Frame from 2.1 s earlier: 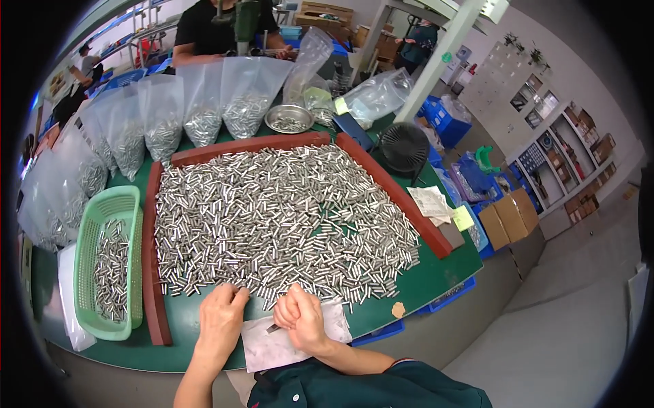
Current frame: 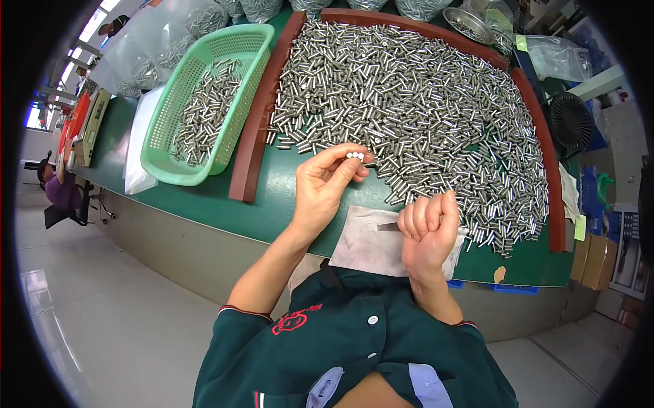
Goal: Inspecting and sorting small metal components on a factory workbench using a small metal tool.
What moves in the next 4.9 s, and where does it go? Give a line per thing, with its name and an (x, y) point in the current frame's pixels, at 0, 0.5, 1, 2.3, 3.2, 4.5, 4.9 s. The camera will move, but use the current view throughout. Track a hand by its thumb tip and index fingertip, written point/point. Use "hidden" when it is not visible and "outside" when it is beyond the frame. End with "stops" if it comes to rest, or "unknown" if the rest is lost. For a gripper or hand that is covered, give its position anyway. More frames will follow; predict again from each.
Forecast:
bunch of steel pins: (356, 156) (351, 154) (353, 156) (342, 177) hidden hidden hidden
left hand: (354, 159)/(362, 152) (344, 151)/(360, 146) (339, 147)/(366, 147) (337, 149)/(357, 153) (366, 172)/(363, 168) (371, 172)/(367, 166) (353, 162)/(352, 159)

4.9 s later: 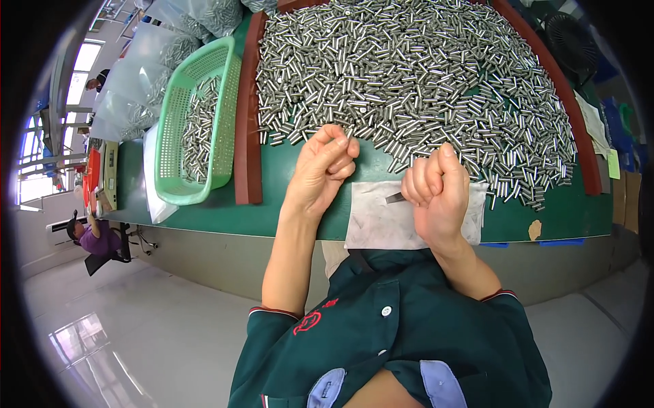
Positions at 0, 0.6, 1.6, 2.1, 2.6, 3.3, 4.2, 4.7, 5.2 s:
small steel pin: (348, 134) (350, 138) (385, 197) (385, 197) (385, 198) (386, 199) (363, 187) hidden hidden
left hand: (339, 139)/(338, 136) (344, 139)/(353, 133) (375, 203)/(371, 203) (375, 202)/(371, 202) (374, 203)/(371, 201) (376, 203)/(373, 204) (358, 187)/(363, 188) (355, 149)/(353, 151) (358, 150)/(349, 147)
right hand: (446, 145)/(438, 190) (448, 145)/(438, 190) (459, 145)/(446, 188) (460, 143)/(446, 186) unknown

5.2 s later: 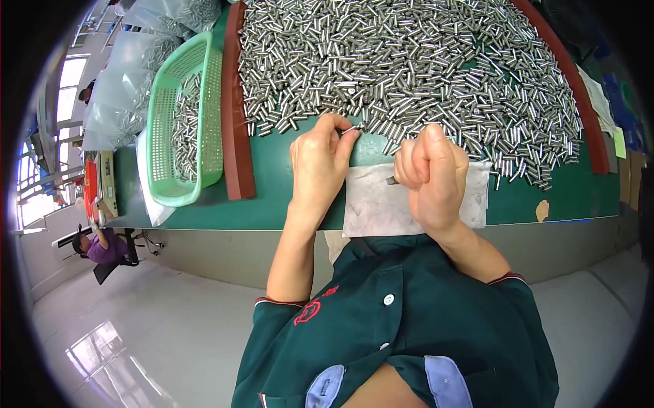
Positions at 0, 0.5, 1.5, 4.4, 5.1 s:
small steel pin: (349, 130) (334, 136) hidden hidden hidden
small steel pin: hidden hidden hidden (321, 132) (380, 185)
left hand: (351, 134)/(341, 132) (322, 131)/(339, 131) (350, 132)/(349, 127) (311, 127)/(331, 121) (375, 190)/(366, 188)

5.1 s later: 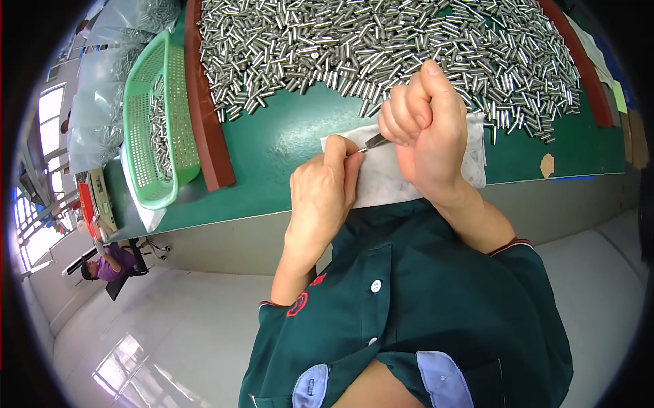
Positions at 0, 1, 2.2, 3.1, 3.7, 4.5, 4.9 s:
left hand: (357, 157)/(346, 156) (356, 156)/(346, 159) (302, 93)/(293, 93) (290, 104)/(302, 98) (281, 113)/(283, 101) (294, 95)/(278, 104) (280, 105)/(281, 111)
right hand: (429, 65)/(426, 121) (425, 70)/(422, 127) (404, 72)/(404, 126) (408, 74)/(408, 128) (412, 72)/(411, 127) unknown

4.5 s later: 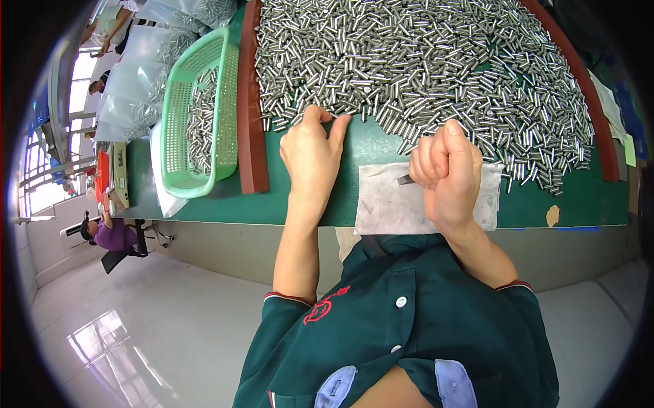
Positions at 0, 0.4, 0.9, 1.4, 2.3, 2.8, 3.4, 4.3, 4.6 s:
small steel pin: hidden (336, 125) (348, 138) (360, 149) (390, 182) (391, 184) (388, 181) hidden hidden
left hand: (340, 121)/(324, 125) (329, 129)/(329, 134) (337, 139)/(349, 130) (353, 152)/(359, 150) (382, 187)/(375, 189) (382, 188)/(374, 192) (380, 187)/(375, 188) (189, 133)/(167, 128) (300, 132)/(293, 128)

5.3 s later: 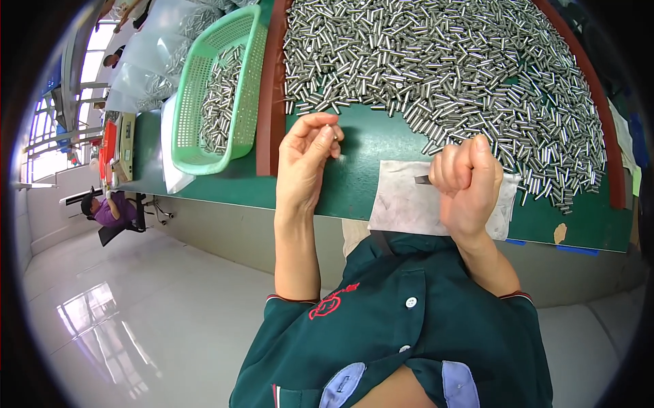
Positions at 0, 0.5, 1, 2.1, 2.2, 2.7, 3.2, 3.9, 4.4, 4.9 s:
small steel pin: (333, 128) (346, 133) (347, 137) (410, 181) (410, 181) (412, 181) (366, 161) hidden hidden hidden
left hand: (330, 130)/(333, 119) (340, 138)/(340, 130) (342, 139)/(350, 133) (401, 185)/(400, 182) (401, 186)/(400, 183) (403, 186)/(400, 183) (345, 140)/(373, 147) (334, 118)/(334, 109) (348, 118)/(344, 109) (348, 120)/(348, 115)

